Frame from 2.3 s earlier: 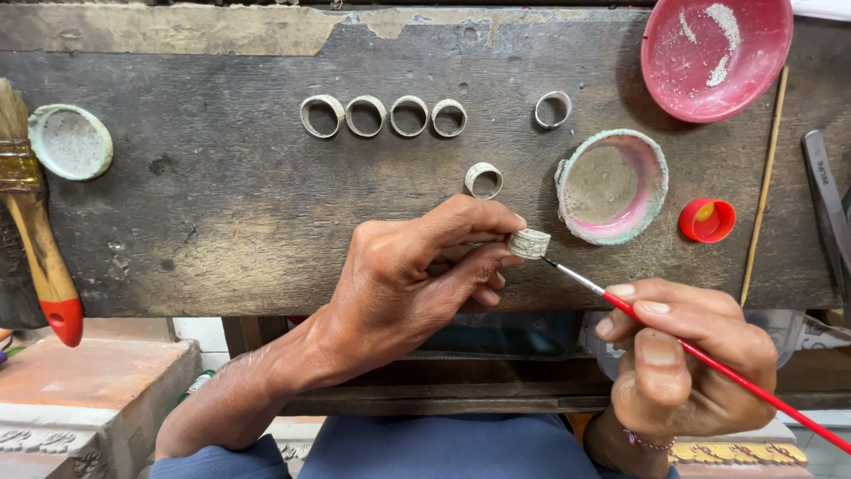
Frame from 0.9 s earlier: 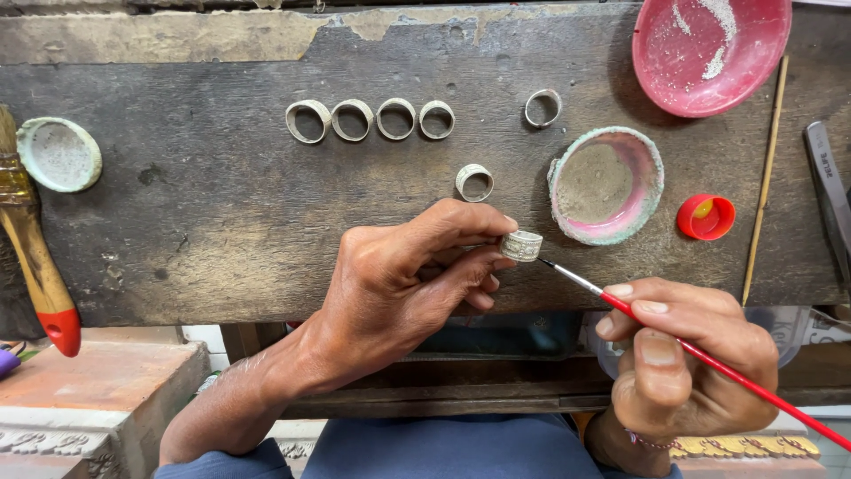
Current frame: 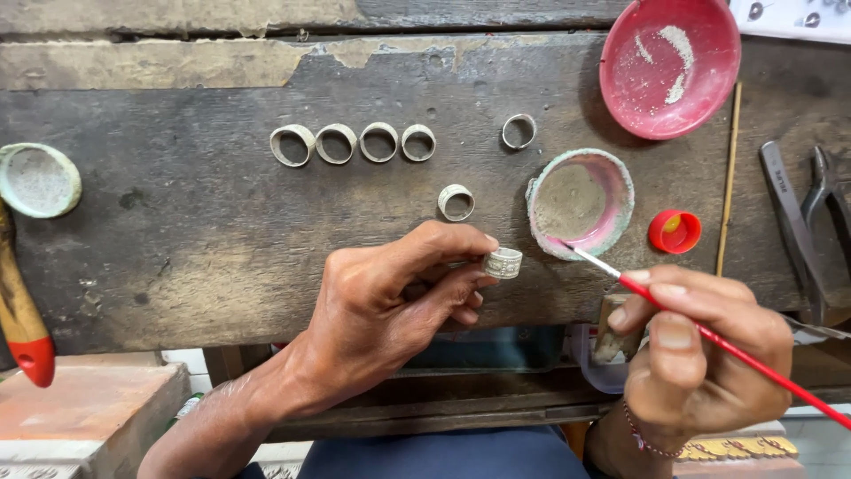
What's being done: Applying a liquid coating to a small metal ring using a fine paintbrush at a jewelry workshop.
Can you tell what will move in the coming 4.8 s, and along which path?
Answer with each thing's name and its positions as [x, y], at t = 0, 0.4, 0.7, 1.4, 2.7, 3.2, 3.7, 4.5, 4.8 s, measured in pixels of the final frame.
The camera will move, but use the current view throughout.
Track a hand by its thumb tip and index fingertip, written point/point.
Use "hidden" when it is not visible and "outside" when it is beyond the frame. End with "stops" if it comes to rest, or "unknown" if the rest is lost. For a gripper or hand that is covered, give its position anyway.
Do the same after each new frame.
fine red-handled paintbrush: [705, 333] [687, 307] [680, 300] [686, 305] [665, 360] stops
left hand: [485, 281]/[488, 258] [479, 279]/[485, 255] [477, 276]/[485, 253] [471, 270]/[483, 259] [474, 273]/[483, 267] [472, 268]/[482, 265] [474, 268]/[483, 265] [475, 279]/[484, 263] [475, 280]/[486, 260]
right hand: [668, 314]/[667, 294] [643, 279]/[650, 265] [639, 275]/[644, 263] [666, 298]/[665, 281] [627, 336]/[632, 324] stops

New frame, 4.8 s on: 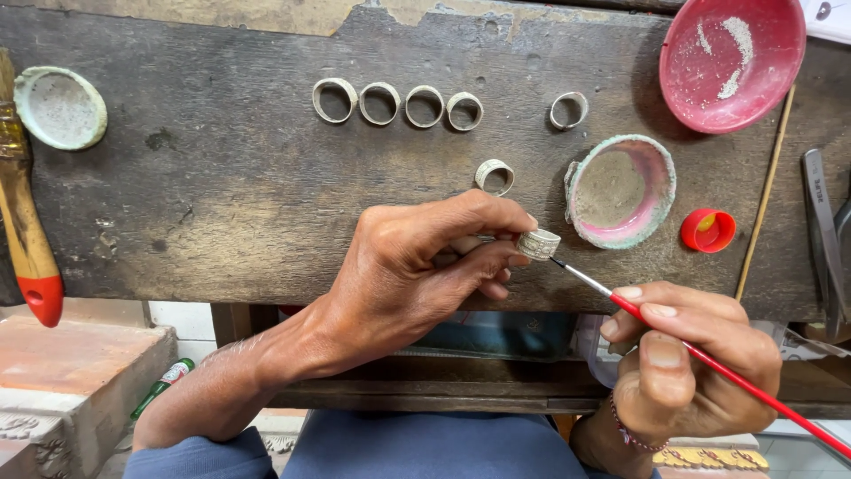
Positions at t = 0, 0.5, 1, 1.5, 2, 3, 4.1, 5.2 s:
fine red-handled paintbrush: [699, 354] [704, 365] [698, 369] [694, 366] [735, 320] [715, 305] [696, 365] [694, 363]
right hand: [660, 328]/[665, 318] [669, 341]/[676, 333] [661, 339]/[670, 335] [661, 340]/[671, 333] [698, 299]/[698, 277] [669, 273]/[675, 257] [654, 337]/[662, 324] [653, 335]/[659, 321]

